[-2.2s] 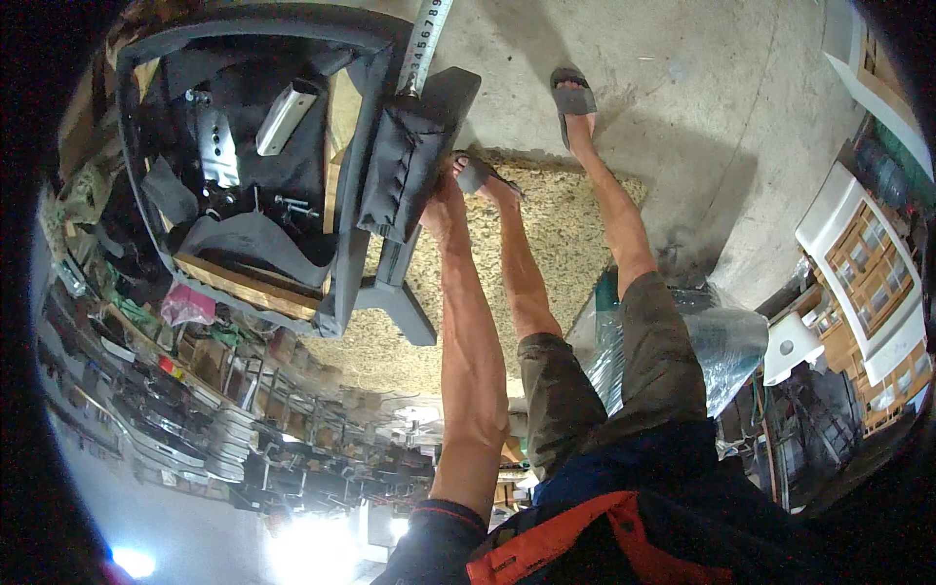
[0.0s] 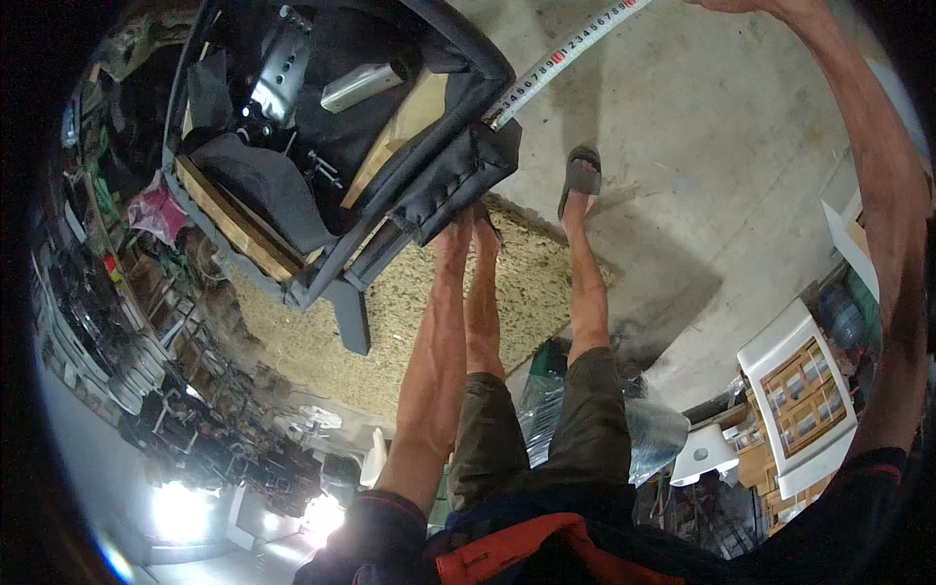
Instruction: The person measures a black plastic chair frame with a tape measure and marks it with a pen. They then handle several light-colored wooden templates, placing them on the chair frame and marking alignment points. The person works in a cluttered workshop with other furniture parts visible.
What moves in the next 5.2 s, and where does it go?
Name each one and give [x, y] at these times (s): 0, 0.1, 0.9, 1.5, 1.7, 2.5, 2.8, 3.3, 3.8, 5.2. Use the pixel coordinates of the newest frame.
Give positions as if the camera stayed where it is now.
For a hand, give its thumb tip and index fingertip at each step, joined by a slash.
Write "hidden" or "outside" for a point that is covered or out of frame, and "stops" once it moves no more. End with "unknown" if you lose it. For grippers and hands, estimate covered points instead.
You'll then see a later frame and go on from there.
yellow tape measure: [573, 48] [573, 46] [561, 46] [559, 48] [558, 48] [586, 62] [753, 160] [702, 266] [732, 171] [564, 54]
black L-shaped padded armrest: [456, 178] [458, 178] [457, 175] [455, 175] [456, 175] [451, 174] [445, 171] [426, 168] [425, 174] [453, 181]
thin blue pen: hidden hidden hidden hidden hidden hidden hidden [702, 240] [717, 136] hidden
left hand: [473, 192]/[455, 175] [472, 191]/[454, 174] [473, 187]/[458, 171] [470, 187]/[456, 172] [468, 187]/[449, 172] [464, 188]/[441, 173] [462, 182]/[436, 166] [457, 183]/[435, 175] [452, 186]/[432, 176] [465, 192]/[451, 175]

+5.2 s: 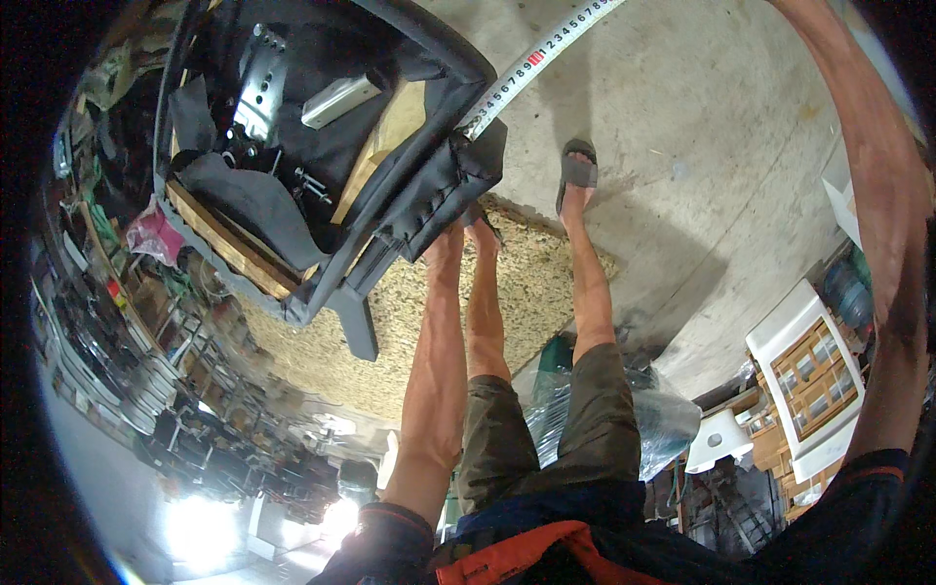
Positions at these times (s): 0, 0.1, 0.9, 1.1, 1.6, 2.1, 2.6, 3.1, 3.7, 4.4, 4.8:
yellow tape measure: [544, 53] [548, 49] outside [311, 141] [307, 181] [313, 175] stops
black L-shaped padded armrest: [445, 190] [448, 188] [481, 177] [463, 206] [486, 165] [450, 197] [456, 195] hidden hidden [360, 338] [354, 332]
thin blue pen: hidden hidden [512, 63] [457, 91] [360, 157] [360, 157] [360, 157] [360, 157] [360, 157] hidden hidden
left hand: [457, 200]/[442, 184] [463, 199]/[449, 186] [439, 193]/[433, 175] [454, 188]/[437, 174] [457, 183]/[434, 168] [463, 182]/[439, 166] [465, 187]/[440, 173] unknown
right hand: outside outside [450, 50]/outside [294, 184]/[302, 143] [311, 209]/[309, 186] [447, 130]/[467, 128] [452, 133]/[474, 131] [458, 207]/[425, 155] [463, 296]/[460, 233] [388, 286]/[332, 240] [387, 234]/[311, 182]

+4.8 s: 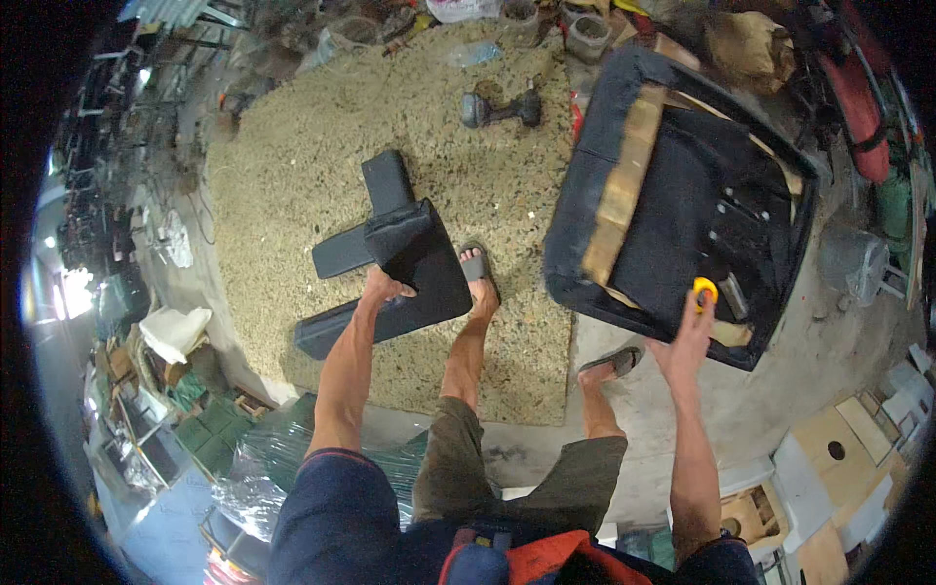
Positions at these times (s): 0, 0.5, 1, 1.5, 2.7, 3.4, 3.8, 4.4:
yellow tape measure: [705, 291] [705, 291] [705, 291] [705, 291] [705, 291] [705, 291] [713, 283] [669, 434]
black L-shaped padded armrest: [412, 275] [397, 218] stops
thin blue pen: hidden hidden hidden hidden [602, 143] [607, 465] [666, 481] [704, 471]
left hand: [415, 293]/[396, 266] [399, 248]/[389, 241] [415, 281]/[413, 281] [464, 74]/[458, 75] [523, 167]/[520, 183] [691, 306]/[710, 274] [722, 294]/[720, 261] [672, 417]/[664, 414]
right hand: [655, 340]/[695, 290] [661, 342]/[689, 288] [696, 306]/[731, 292] [683, 319]/[709, 312] [552, 186]/[554, 182] [583, 449]/[576, 445] [639, 462]/[635, 454] [678, 443]/[684, 430]

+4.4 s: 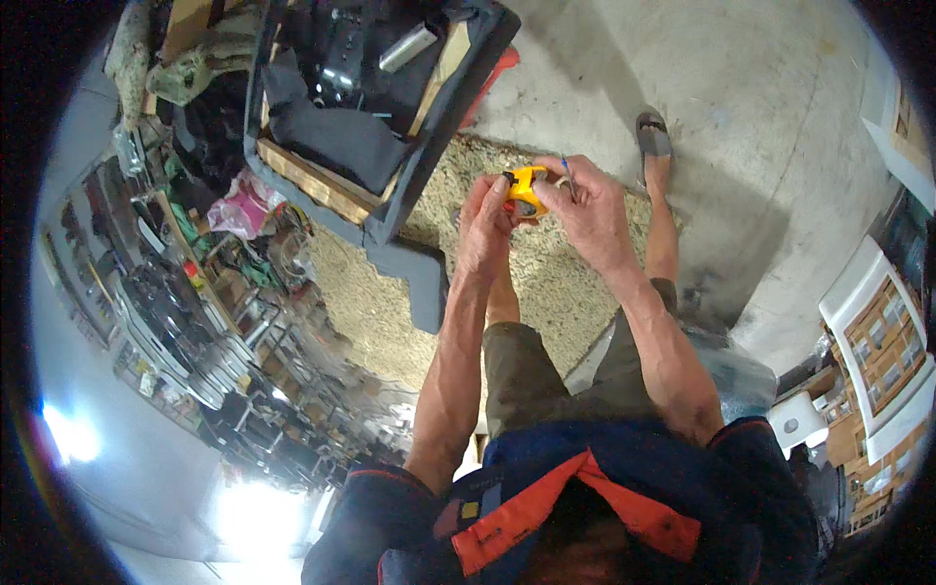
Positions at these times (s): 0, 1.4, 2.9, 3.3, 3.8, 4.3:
yellow tape measure: [525, 192] [501, 187] [445, 169] stops
thin blue pen: [567, 177] [572, 60] [531, 75] [507, 68] [504, 61] [496, 56]
left hand: [499, 180]/[511, 181] [500, 158]/[505, 173] [449, 127]/[450, 143] stops
right hand: [539, 186]/[538, 162] [540, 69]/[542, 68] [528, 88]/[524, 77] [505, 71]/[505, 63] [496, 60]/[498, 62] [492, 54]/[497, 54]

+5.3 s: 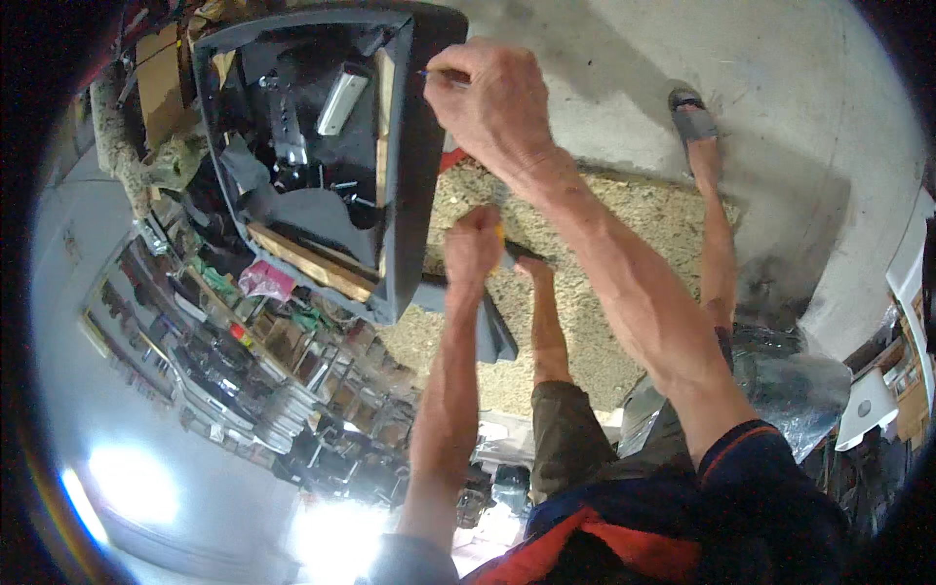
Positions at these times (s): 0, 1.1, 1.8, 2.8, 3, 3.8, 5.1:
yellow tape measure: [497, 241] [566, 330] [564, 339] [568, 344] [603, 358] [566, 385] [608, 414]
thin blue pen: [443, 78] [441, 74] [444, 81] [615, 176] [613, 207] [889, 413] outside
left hand: [491, 214]/[490, 222] [573, 302]/[568, 308] [572, 311]/[567, 317] [571, 320]/[571, 321] [596, 327]/[608, 331] [525, 371]/[542, 364] [596, 409]/[605, 404]
right hand: [429, 80]/[436, 78] [431, 75]/[446, 79] [431, 80]/[442, 81] [597, 175]/[597, 172] [616, 216]/[615, 209] unknown

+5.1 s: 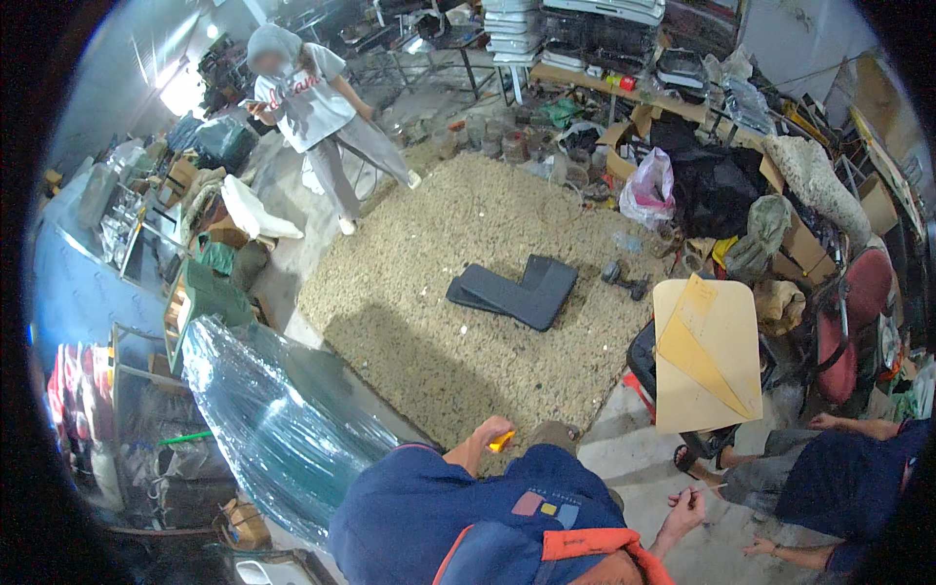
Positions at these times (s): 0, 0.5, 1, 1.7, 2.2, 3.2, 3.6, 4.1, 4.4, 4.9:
yellow tape measure: [502, 440] [575, 416] [613, 415] [587, 404] [589, 406] [596, 406] [602, 413] [540, 452] hidden hidden
thin blue pen: [689, 500] [670, 425] [658, 408] [656, 420] [627, 419] [634, 413] [646, 407] [694, 423] [697, 433] [680, 440]
left hand: [515, 437]/[510, 440] [597, 413]/[598, 413] [621, 382]/[633, 383] [598, 375]/[602, 376] [608, 394]/[609, 395] [617, 395]/[619, 392] [621, 400]/[626, 394] [562, 447]/[556, 438] [549, 483]/[540, 476] [545, 481]/[537, 479]
right hand: [688, 491]/[688, 486] [668, 420]/[668, 418] [646, 397]/[647, 389] [650, 427]/[658, 409] [616, 414]/[621, 408] [627, 409]/[628, 411] [634, 405]/[636, 406] [692, 430]/[693, 430] [696, 438]/[696, 438] [680, 446]/[681, 448]

